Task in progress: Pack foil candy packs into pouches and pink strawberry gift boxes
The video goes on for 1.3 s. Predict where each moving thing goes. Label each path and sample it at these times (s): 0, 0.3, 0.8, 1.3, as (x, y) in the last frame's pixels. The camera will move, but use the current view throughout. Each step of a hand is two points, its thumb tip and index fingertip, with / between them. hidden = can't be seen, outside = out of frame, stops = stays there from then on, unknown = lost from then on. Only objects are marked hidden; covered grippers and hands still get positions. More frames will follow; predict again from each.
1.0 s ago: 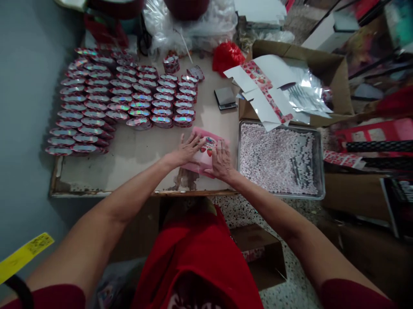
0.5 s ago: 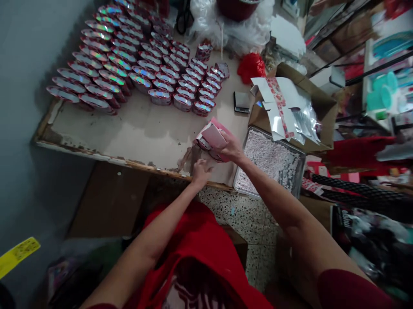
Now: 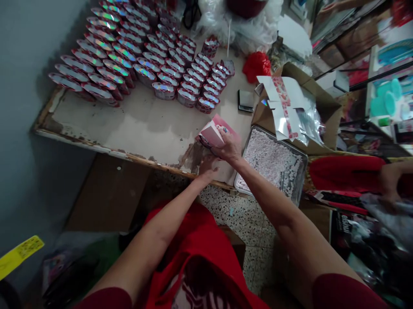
left hand: (218, 169)/(221, 161) (196, 144)/(195, 134) (204, 141)/(206, 135) (211, 137)/(220, 133)
right hand: (213, 148)/(219, 128) (211, 149)/(218, 132) (214, 151)/(221, 134) (220, 151)/(219, 139)

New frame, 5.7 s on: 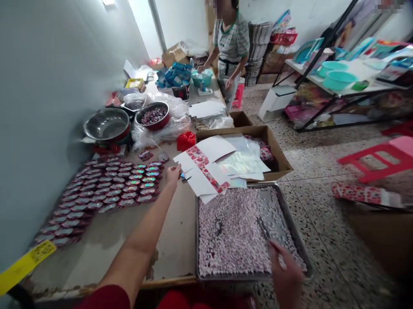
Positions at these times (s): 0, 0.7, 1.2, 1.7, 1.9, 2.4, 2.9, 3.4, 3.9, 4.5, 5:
pink strawberry gift box: (204, 165) (186, 150) (72, 250) (65, 306) (96, 282) (113, 273) (107, 272) (122, 264) (118, 268) (128, 281) outside
left hand: (183, 164)/(179, 168) (161, 164)/(162, 155) (14, 253)/outside (64, 286)/(64, 285) (96, 277)/(96, 279) (110, 280)/(107, 280) (66, 288)/(65, 282) (92, 282)/(98, 265) (74, 281)/(81, 277) (55, 297)/(65, 300) outside
right hand: (256, 227)/(251, 224) (194, 156)/(202, 146) (85, 224)/(91, 242) (82, 258)/(94, 259) (55, 261)/(68, 262) (105, 268)/(132, 243) (123, 268)/(124, 251) (121, 254)/(130, 235) (118, 261)/(106, 267) (114, 284)/(119, 262) outside/(126, 301)

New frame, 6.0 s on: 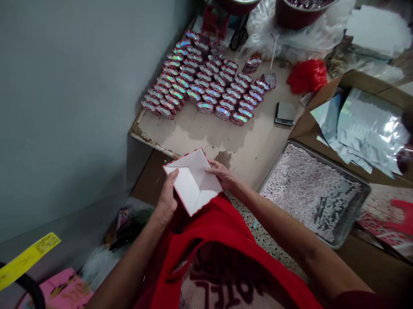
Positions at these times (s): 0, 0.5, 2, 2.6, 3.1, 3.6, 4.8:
pink strawberry gift box: (193, 180) (217, 153) (251, 155) stops
bunch of foil candy packs: (158, 107) (158, 107) (154, 107) (248, 147) (260, 146) (257, 147) (257, 147)
pair of foil candy packs: hidden hidden (155, 92) (155, 92) (155, 92) (158, 94) (199, 122)
pair of foil candy packs: hidden hidden (170, 98) (170, 98) (170, 98) (170, 98) (214, 147)
right hand: (206, 173)/(203, 164) (234, 196)/(224, 192) (158, 115)/(165, 102) (246, 156)/(257, 146) (261, 153)/(264, 142) (204, 124)/(201, 122) (209, 149)/(221, 139)

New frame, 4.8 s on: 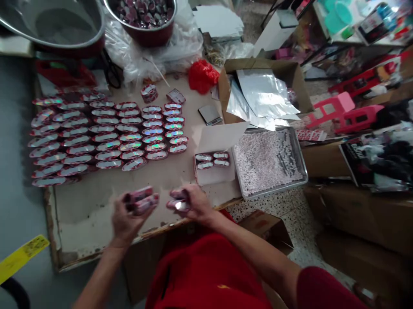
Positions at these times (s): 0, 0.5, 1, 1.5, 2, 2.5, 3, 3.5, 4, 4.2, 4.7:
pink strawberry gift box: (214, 165) (214, 165) (212, 165) (208, 175) (209, 174) (209, 174) (210, 177) (211, 185) (214, 169) (212, 167) (211, 167)
pair of foil candy packs: (141, 201) (206, 175) (212, 185) (212, 185) (212, 185) (212, 185) (212, 185) hidden hidden hidden hidden
pair of foil candy packs: (179, 201) (221, 174) (219, 186) (219, 186) (219, 186) (219, 186) (219, 186) hidden hidden hidden hidden
left hand: (169, 203)/(148, 189) (209, 181)/(211, 168) (201, 170)/(192, 163) (195, 176)/(189, 170) (204, 181)/(197, 172) unknown
right hand: (175, 209)/(179, 189) (222, 180)/(220, 165) (231, 167)/(234, 158) (230, 178)/(230, 166) (222, 177)/(227, 165) (226, 177)/(230, 162) (226, 177)/(222, 165) (227, 190)/(221, 180) (205, 187)/(211, 168) (208, 185)/(208, 166) (211, 184)/(209, 164)

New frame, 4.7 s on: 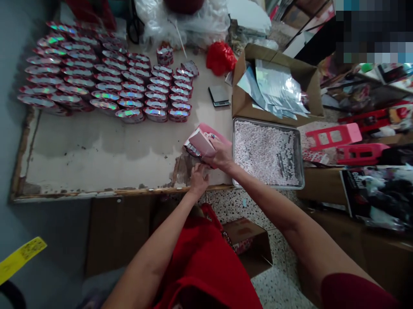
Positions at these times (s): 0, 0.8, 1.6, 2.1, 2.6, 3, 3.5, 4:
pink strawberry gift box: (206, 143) (208, 145) (211, 146) (209, 147) (211, 146) (212, 146) (256, 190) (301, 233)
left hand: (207, 175)/(210, 169) (189, 146)/(188, 144) (188, 153)/(190, 148) (190, 151)/(190, 145) (200, 152)/(209, 144) (201, 148)/(201, 137) unknown
right hand: (202, 157)/(206, 137) (201, 160)/(206, 139) (190, 149)/(187, 144) (201, 157)/(193, 141) (216, 166)/(212, 154) (217, 162)/(220, 153) unknown

